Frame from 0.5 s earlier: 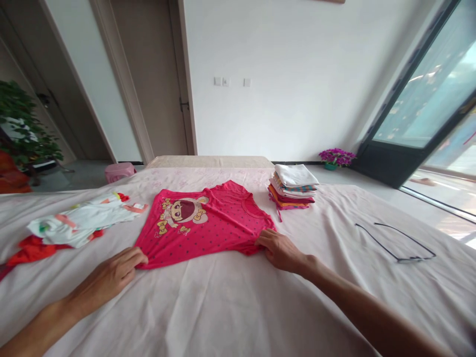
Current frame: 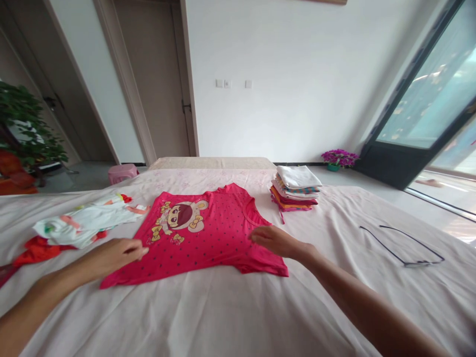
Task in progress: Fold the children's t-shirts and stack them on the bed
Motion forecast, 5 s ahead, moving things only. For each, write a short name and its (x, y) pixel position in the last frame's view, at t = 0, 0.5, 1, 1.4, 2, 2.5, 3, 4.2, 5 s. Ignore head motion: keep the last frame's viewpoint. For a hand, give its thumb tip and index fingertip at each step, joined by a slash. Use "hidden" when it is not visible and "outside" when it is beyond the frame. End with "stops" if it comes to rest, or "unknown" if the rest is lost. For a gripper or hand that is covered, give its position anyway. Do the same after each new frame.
left hand: (145, 252)/(136, 258) (190, 213)/(190, 205) (194, 203)/(193, 199) (205, 205)/(206, 196) (170, 197)/(168, 192) (170, 225)/(171, 213) (155, 243)/(158, 228) stops
right hand: (255, 242)/(248, 243) (238, 229)/(238, 215) (239, 228)/(239, 214) (240, 227)/(239, 213) (240, 227)/(239, 214) (239, 227)/(238, 214) (254, 234)/(250, 221) stops

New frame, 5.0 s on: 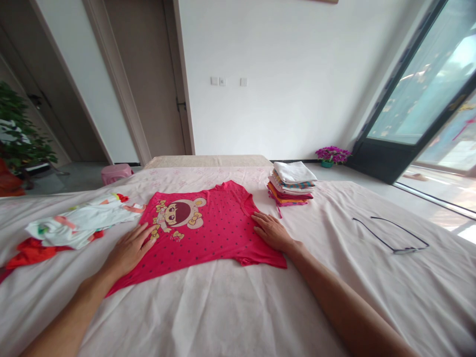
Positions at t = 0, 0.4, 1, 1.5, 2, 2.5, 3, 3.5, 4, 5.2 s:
left hand: (152, 240)/(154, 227) (152, 239)/(154, 227) (152, 240)/(154, 227) (152, 239)/(154, 227) (152, 239)/(154, 227) (152, 239)/(154, 227) (152, 239)/(155, 227) (152, 239)/(154, 227) (152, 239)/(154, 227) (112, 279)/(122, 274)

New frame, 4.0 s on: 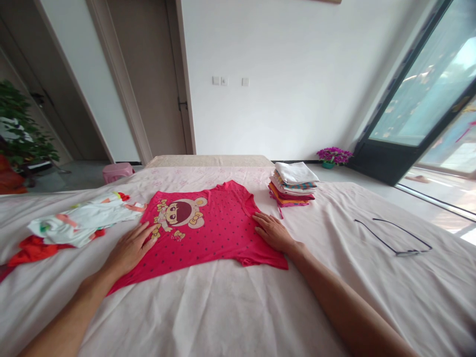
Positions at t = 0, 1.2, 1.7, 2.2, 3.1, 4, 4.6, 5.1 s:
red polka-dot cartoon t-shirt: (206, 228) (204, 226) (202, 212) stops
left hand: (153, 238)/(155, 226) (113, 278)/(123, 273) unknown
right hand: (256, 228)/(252, 217) (277, 254)/(266, 255) (249, 196)/(244, 198) (262, 214)/(263, 205) (235, 222)/(231, 210) (241, 214)/(242, 203) (241, 213)/(242, 203) unknown

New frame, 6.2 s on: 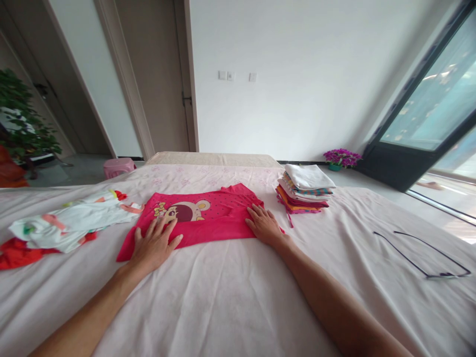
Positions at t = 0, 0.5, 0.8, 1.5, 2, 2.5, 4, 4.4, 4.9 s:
left hand: (178, 236)/(175, 220) (176, 238)/(176, 222) (175, 237)/(176, 222) (171, 233)/(175, 223) (164, 231)/(166, 223) stops

